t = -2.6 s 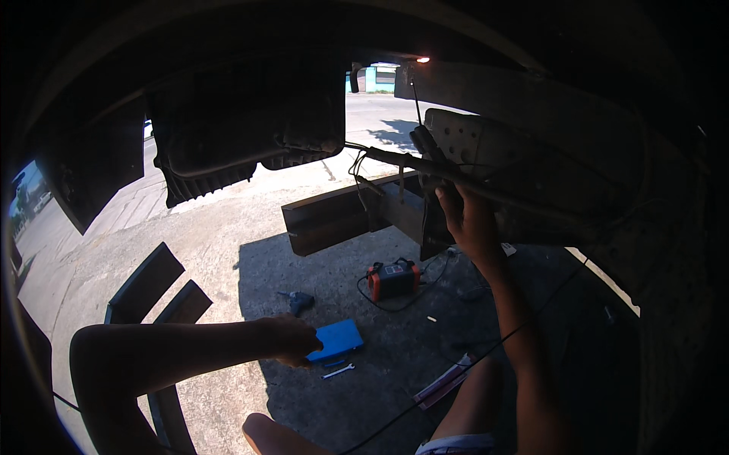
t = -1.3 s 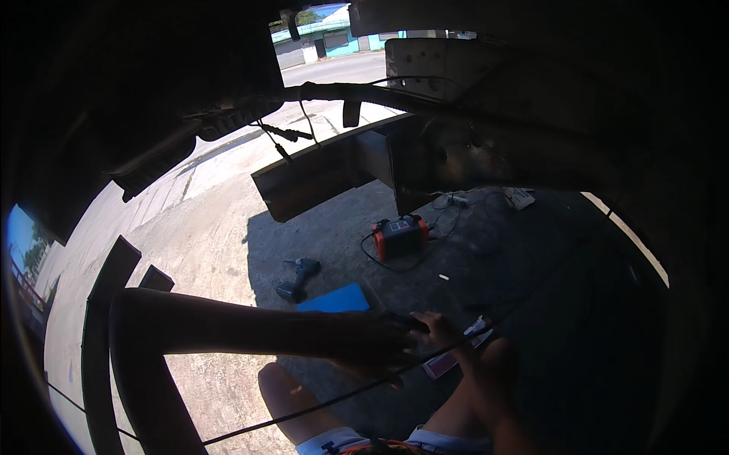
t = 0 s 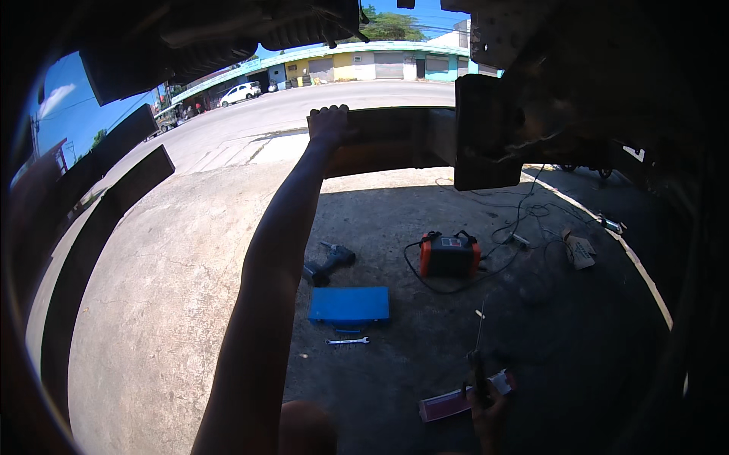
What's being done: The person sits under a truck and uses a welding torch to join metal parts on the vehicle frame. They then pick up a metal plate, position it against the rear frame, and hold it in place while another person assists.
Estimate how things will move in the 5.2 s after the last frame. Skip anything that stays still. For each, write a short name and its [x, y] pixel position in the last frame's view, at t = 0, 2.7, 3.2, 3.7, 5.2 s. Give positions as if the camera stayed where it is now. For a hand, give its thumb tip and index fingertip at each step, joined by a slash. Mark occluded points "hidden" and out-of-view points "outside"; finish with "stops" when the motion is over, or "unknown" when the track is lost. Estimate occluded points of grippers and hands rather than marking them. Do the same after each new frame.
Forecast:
black welding electrode holder with rod and cable: [478, 378] [362, 313] [376, 276] [403, 217] [468, 252]
left hand: [357, 132]/[343, 115] [334, 205]/[341, 182] [339, 201]/[342, 198] [290, 265]/[287, 247] [310, 241]/[304, 246]
right hand: [468, 394]/[477, 379] [363, 325]/[373, 310] [368, 282]/[381, 273] [393, 223]/[407, 212] [463, 258]/[475, 253]

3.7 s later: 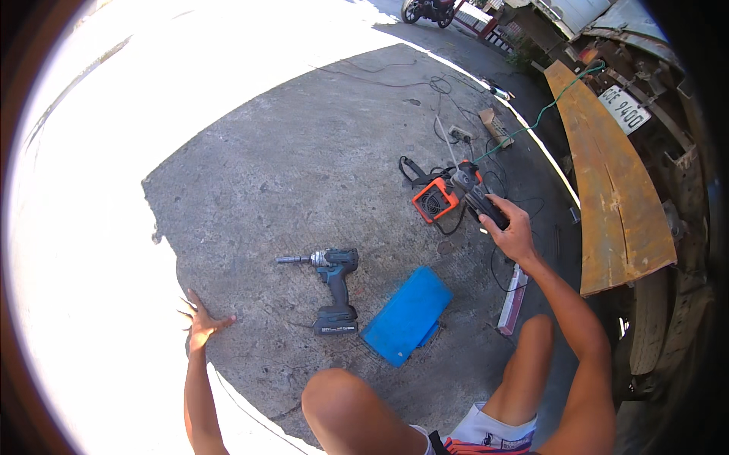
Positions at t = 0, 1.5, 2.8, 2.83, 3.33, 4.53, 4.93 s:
black welding electrode holder with rod and cable: [478, 199] [458, 175] [437, 169] [437, 169] hidden [483, 145] [471, 124]
left hand: [238, 315]/[197, 290] [225, 256]/[210, 263] [424, 79]/[438, 93] [425, 81]/[438, 95] [425, 103]/[428, 119] [488, 132]/[483, 145] [479, 116]/[475, 119]
right hand: [482, 218]/[489, 195] [456, 184]/[464, 174] [438, 182]/[449, 174] [438, 182]/[449, 174] [474, 172]/[484, 170] [485, 134]/[490, 139] [511, 167]/[509, 169]

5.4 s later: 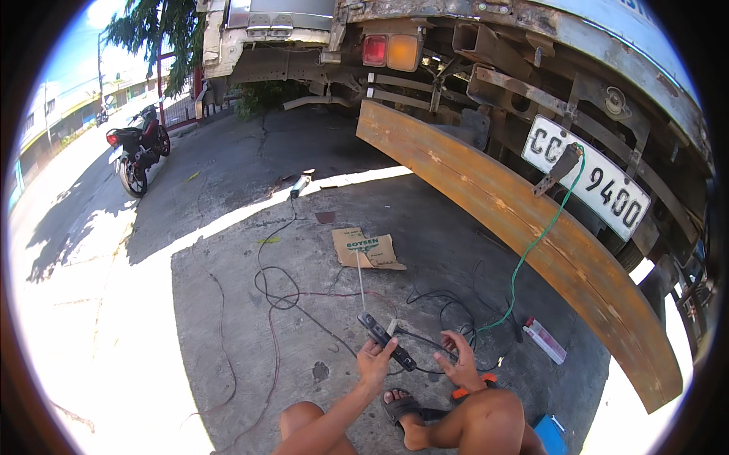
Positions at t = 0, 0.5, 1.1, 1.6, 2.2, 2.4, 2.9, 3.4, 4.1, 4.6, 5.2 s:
black welding electrode holder with rod and cable: [385, 340] [393, 345] [406, 298] [419, 280] [434, 267] [436, 274] [432, 277] [401, 226] hidden hidden hidden
rusty trapezoid metal plate: [326, 217] [326, 217] [326, 217] [326, 217] [326, 217] [326, 217] [325, 222] [338, 188] [385, 142] [410, 134] [416, 141]
left hand: [393, 339]/[388, 337] [399, 371]/[393, 362] [300, 355]/[292, 347] [268, 309]/[261, 298] [308, 273]/[306, 271] [318, 247]/[313, 241] [325, 235]/[317, 221] [327, 210]/[326, 205] [343, 146]/[371, 153] [379, 150]/[398, 162] [389, 160]/[410, 175]
right hand: [437, 357]/[444, 336] [393, 359]/[392, 345] [401, 303]/[407, 299] [412, 280]/[416, 283] [429, 267]/[434, 264] [431, 277]/[442, 269] [430, 281]/[441, 280] [395, 237]/[397, 237] [407, 148]/[402, 148] [432, 133]/[428, 134] [438, 154]/[438, 147]

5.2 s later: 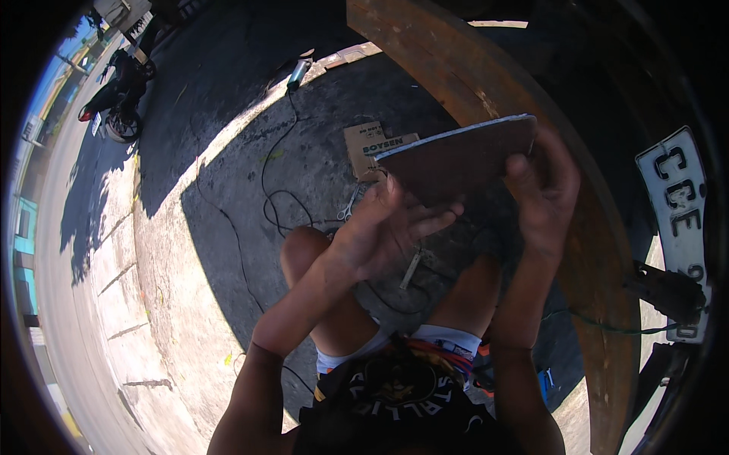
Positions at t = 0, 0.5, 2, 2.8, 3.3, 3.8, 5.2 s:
rusty trapezoid metal plate: [456, 159] [452, 194] [471, 211] [429, 147] [388, 151] [391, 142] outside
left hand: [388, 177]/[439, 164] [428, 253]/[379, 148] [315, 316]/[348, 197] [336, 100]/[481, 108] [300, 119]/[439, 81] [294, 122]/[439, 97] outside
right hand: [502, 160]/[505, 126] [467, 183]/[483, 143] [497, 183]/[504, 157] [538, 100]/[565, 70] [532, 100]/[568, 82] [528, 101]/[562, 88] [503, 117]/[559, 95]

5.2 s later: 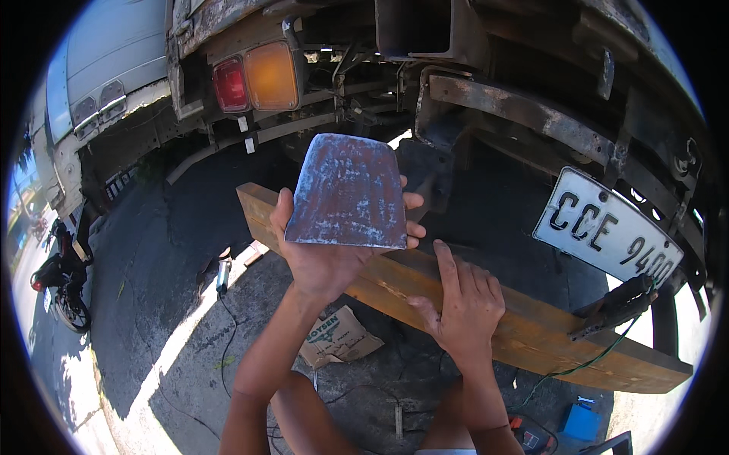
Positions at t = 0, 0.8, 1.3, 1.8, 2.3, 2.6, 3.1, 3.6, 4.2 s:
rusty trapezoid metal plate: [349, 193] [424, 44] [415, 66] [434, 23] [388, 58] [336, 88] [309, 107] [322, 118] [328, 116]
left hand: [271, 189]/[387, 172] [349, 27]/[431, 43] [348, 40]/[378, 81] [373, 41]/[374, 41] [417, 136]/[359, 43] [317, 142]/[378, 93] [254, 137]/[340, 71] [256, 152]/[373, 91] [259, 136]/[360, 88]
right hand: [404, 296]/[443, 243] [418, 115]/[484, 36] [440, 115]/[443, 46] [480, 6]/[487, 58] [385, 58]/[417, 77] [330, 117]/[371, 97] [413, 234]/[432, 228] [411, 238]/[434, 236] [406, 239]/[430, 241]

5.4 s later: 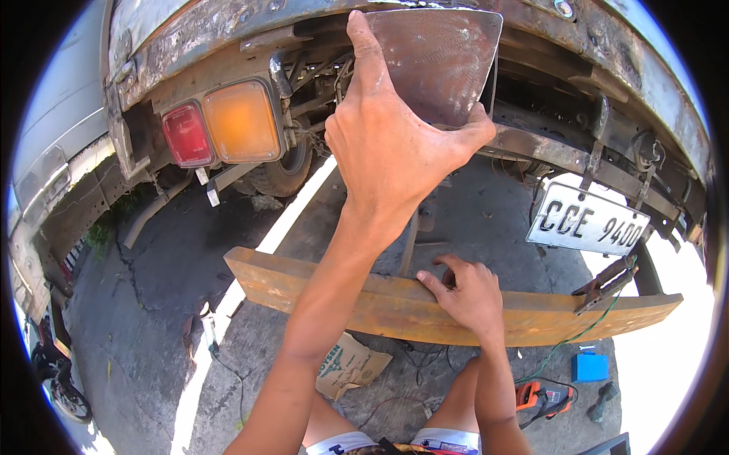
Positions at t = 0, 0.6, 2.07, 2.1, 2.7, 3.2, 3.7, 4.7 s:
rusty trapezoid metal plate: [433, 64] [440, 57] [442, 60] [442, 60] [445, 66] stops
left hand: [463, 112]/[358, 25] [474, 104]/[383, 34] [391, 70]/[375, 41] [391, 68]/[374, 41] [391, 78]/[371, 51] [393, 75]/[372, 48] [395, 74]/[375, 49] [393, 75]/[380, 51]
right hand: [423, 275]/[440, 265] [423, 273]/[440, 265] [494, 54]/[496, 56] [497, 53]/[497, 55] [502, 61]/[504, 66] stops

